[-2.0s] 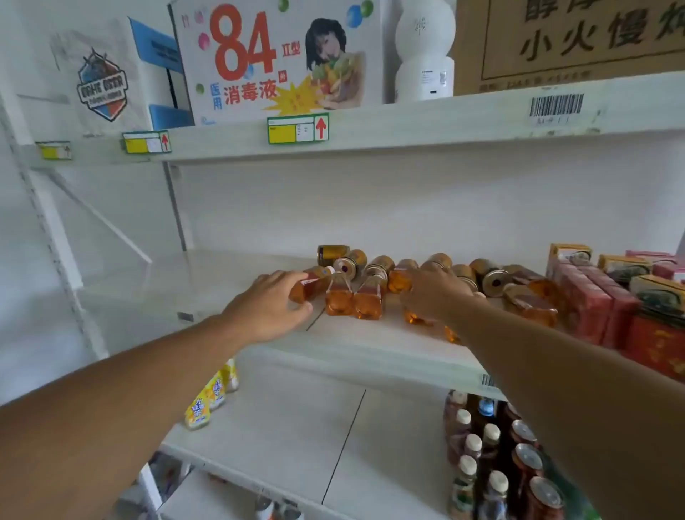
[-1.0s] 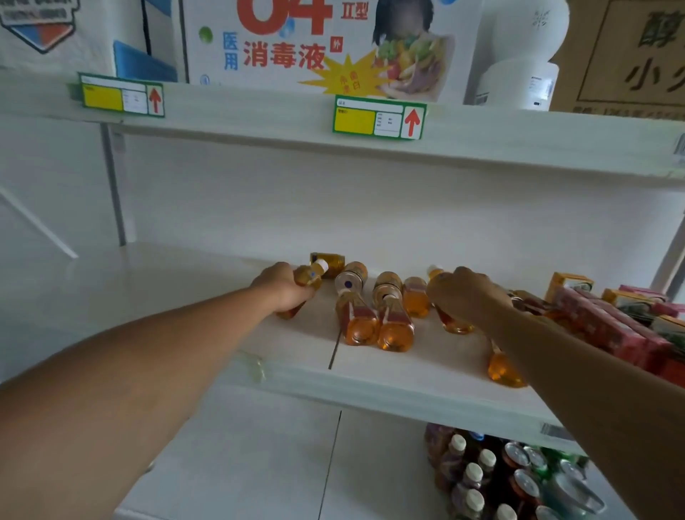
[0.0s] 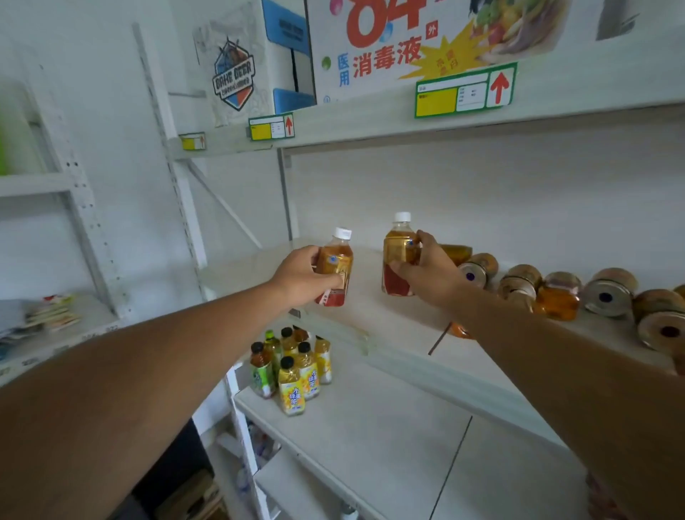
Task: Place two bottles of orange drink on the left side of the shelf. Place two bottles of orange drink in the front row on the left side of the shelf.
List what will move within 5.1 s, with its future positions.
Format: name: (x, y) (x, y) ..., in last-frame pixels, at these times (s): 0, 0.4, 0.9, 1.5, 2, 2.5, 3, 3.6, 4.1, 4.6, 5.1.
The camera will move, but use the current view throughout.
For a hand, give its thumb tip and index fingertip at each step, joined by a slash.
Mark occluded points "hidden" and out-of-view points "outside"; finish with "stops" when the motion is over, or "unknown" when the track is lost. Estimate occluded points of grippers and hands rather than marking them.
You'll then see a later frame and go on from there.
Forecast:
orange drink bottle with white cap: (335, 268) (302, 264) (289, 261) (308, 246) (321, 242) (331, 238) stops
orange drink bottle with white cap: (400, 256) (362, 257) (339, 258) (352, 247) (348, 244) (345, 238) stops
left hand: (340, 280)/(334, 261) (304, 272)/(302, 255) (290, 266)/(289, 251) (310, 254)/(307, 240) (317, 246)/(317, 235) (324, 242)/(330, 244) (326, 241)/(331, 238) (305, 259)/(307, 239) (306, 265)/(312, 243) (327, 275)/(340, 258) (406, 279)/(420, 253)
right hand: (395, 259)/(414, 233) (355, 263)/(373, 237) (333, 263)/(355, 240) (348, 250)/(362, 233) (344, 248)/(358, 231) (342, 245)/(353, 231) (340, 246)/(354, 232) (332, 260)/(353, 238) (340, 270)/(361, 244) (361, 293)/(385, 273) (529, 343)/(575, 310)

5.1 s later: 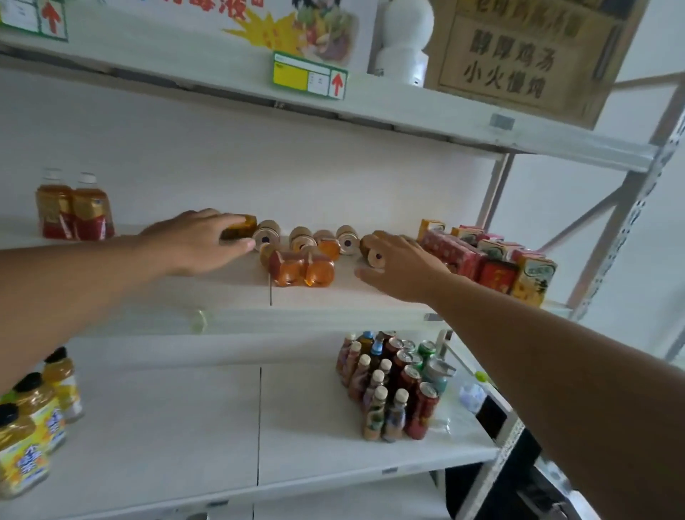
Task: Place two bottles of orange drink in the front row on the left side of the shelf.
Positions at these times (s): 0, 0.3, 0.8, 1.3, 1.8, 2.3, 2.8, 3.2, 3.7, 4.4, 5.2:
orange drink bottle with white cap: (285, 268) (285, 268) (285, 268) (285, 268) (285, 275) (278, 269) (272, 221) (201, 237) (30, 253) outside outside
orange drink bottle with white cap: hidden (406, 279) (406, 279) (402, 280) (397, 280) (394, 277) (374, 223) (315, 217) (199, 230) (107, 233) (103, 212)
left hand: (260, 237)/(248, 216) (352, 251)/(333, 230) (375, 269)/(351, 245) (314, 259)/(291, 225) (302, 250)/(297, 251) (301, 268)/(283, 272) (297, 227)/(275, 215) (235, 249)/(203, 226) (75, 270)/(7, 233) outside (22, 229)/outside
right hand: (355, 268)/(365, 245) (437, 274)/(430, 263) (419, 277)/(409, 260) (396, 269)/(401, 258) (381, 271)/(389, 262) (385, 268)/(393, 265) (367, 221)/(374, 214) (310, 217)/(311, 199) (188, 231)/(198, 206) (91, 237)/(114, 208) (95, 212)/(103, 198)

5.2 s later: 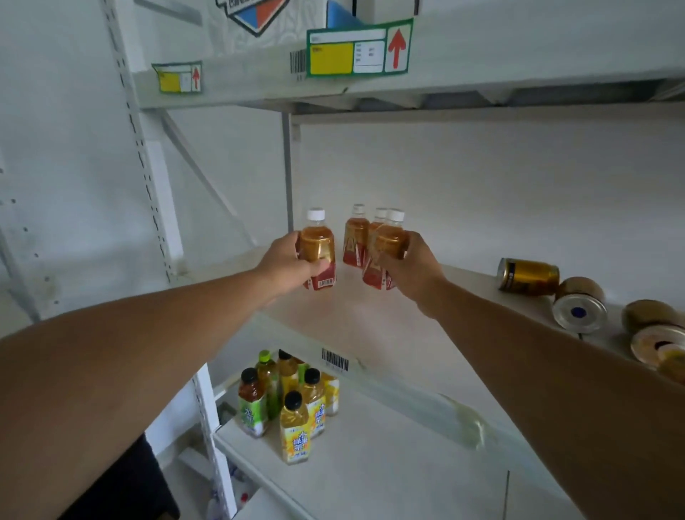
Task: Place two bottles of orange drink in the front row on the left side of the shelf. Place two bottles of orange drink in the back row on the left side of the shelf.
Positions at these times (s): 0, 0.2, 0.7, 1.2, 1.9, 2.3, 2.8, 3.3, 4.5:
orange drink bottle with white cap: (317, 252) (323, 248) (335, 247) (344, 243) stops
orange drink bottle with white cap: (386, 252) (384, 252) (374, 252) stops
orange drink bottle with white cap: (673, 367) (673, 367) (673, 367) (673, 367) (673, 367) (673, 367) (673, 367) (673, 367) outside
left hand: (329, 264)/(318, 242) (331, 260)/(322, 238) (334, 259)/(333, 234) (341, 252)/(346, 240) (319, 260)/(311, 233) (329, 282)/(309, 256) (386, 305)/(374, 267) (512, 363)/(485, 293) outside
right hand: (380, 252)/(389, 237) (381, 257)/(391, 237) (370, 258)/(379, 248) (366, 254)/(378, 250) (381, 276)/(407, 245) (398, 290)/(424, 261) (462, 327)/(485, 283) outside outside

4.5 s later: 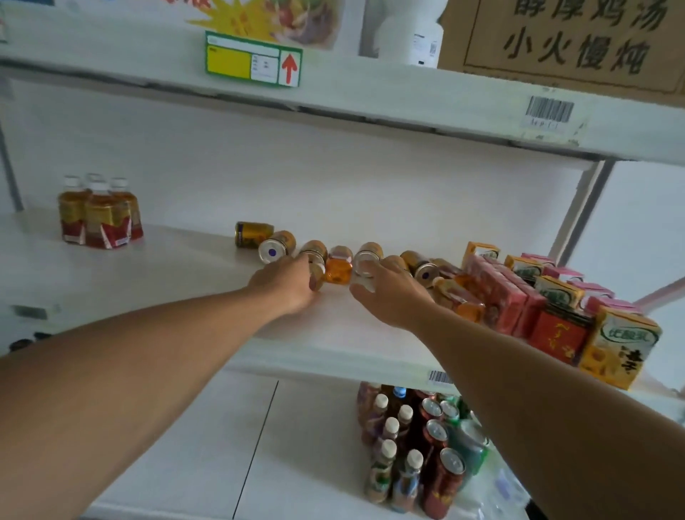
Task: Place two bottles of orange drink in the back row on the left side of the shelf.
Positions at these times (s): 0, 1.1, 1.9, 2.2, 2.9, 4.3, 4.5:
orange drink bottle with white cap: (311, 277) (232, 264) (90, 262) outside outside (47, 217) (48, 217)
orange drink bottle with white cap: (338, 266) (345, 285) (281, 263) (216, 245) (89, 231) (89, 223) (89, 224)
left hand: (317, 283)/(308, 271) (237, 282)/(229, 255) (118, 276)/(92, 256) outside outside (50, 232)/(60, 219) (50, 234)/(63, 220)
right hand: (354, 284)/(358, 267) (333, 282)/(353, 270) (272, 275)/(285, 257) (204, 257)/(230, 234) (81, 246)/(101, 219) (75, 235)/(101, 220) (73, 236)/(104, 218)

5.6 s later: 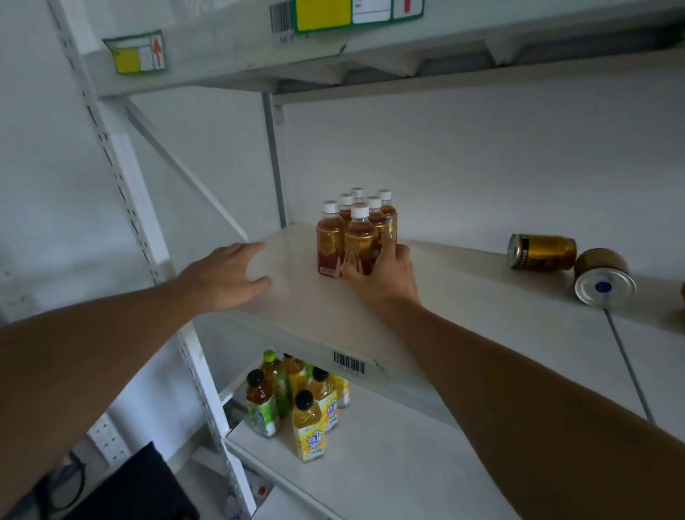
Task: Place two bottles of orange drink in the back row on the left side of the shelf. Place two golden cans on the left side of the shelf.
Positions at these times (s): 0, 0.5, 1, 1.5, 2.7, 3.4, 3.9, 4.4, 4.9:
golden can: (604, 278) (604, 278) (604, 278) (604, 278) (586, 273) (562, 278) (528, 294) (503, 312) (430, 283)
golden can: outside outside outside outside outside (681, 305) (666, 290) outside (574, 286)
left hand: (273, 277)/(262, 239) (273, 289)/(258, 247) (384, 351)/(368, 286) (669, 422)/(588, 308) (657, 286)/(618, 280) (628, 283)/(589, 282) (624, 321)/(569, 276) (561, 356)/(519, 294) (467, 296)/(429, 260)
right hand: (345, 263)/(385, 228) (393, 308)/(437, 260) (605, 421)/(673, 356) outside outside outside outside outside (567, 303)/(592, 264)

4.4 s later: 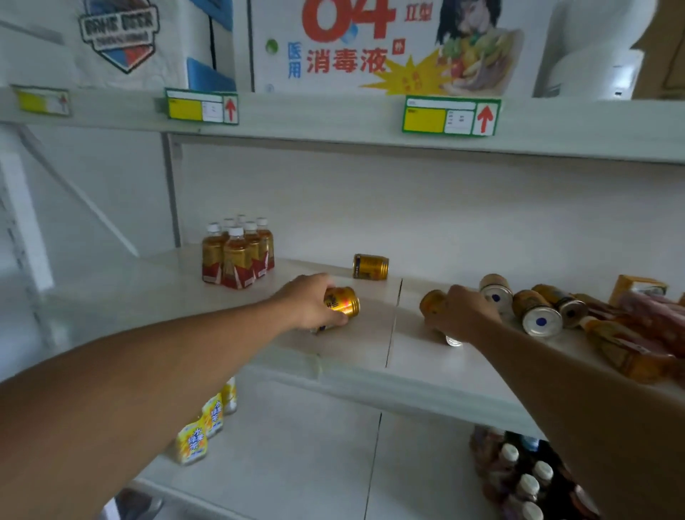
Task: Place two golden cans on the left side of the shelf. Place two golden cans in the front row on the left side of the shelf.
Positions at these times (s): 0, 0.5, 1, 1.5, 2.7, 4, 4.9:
golden can: (338, 306) (282, 285) (286, 276) (296, 265) (302, 262) stops
golden can: (440, 314) (363, 281) (331, 275) (323, 267) stops
left hand: (348, 320)/(334, 287) (292, 284)/(276, 265) (296, 277)/(280, 263) (300, 267)/(286, 256) (302, 265)/(294, 257) (297, 310)/(289, 287) (401, 332)/(375, 298)
right hand: (431, 317)/(448, 308) (350, 287)/(368, 265) (322, 279)/(339, 261) (314, 275)/(330, 254) (318, 272)/(334, 263) (410, 329)/(428, 306) (473, 341)/(478, 316)

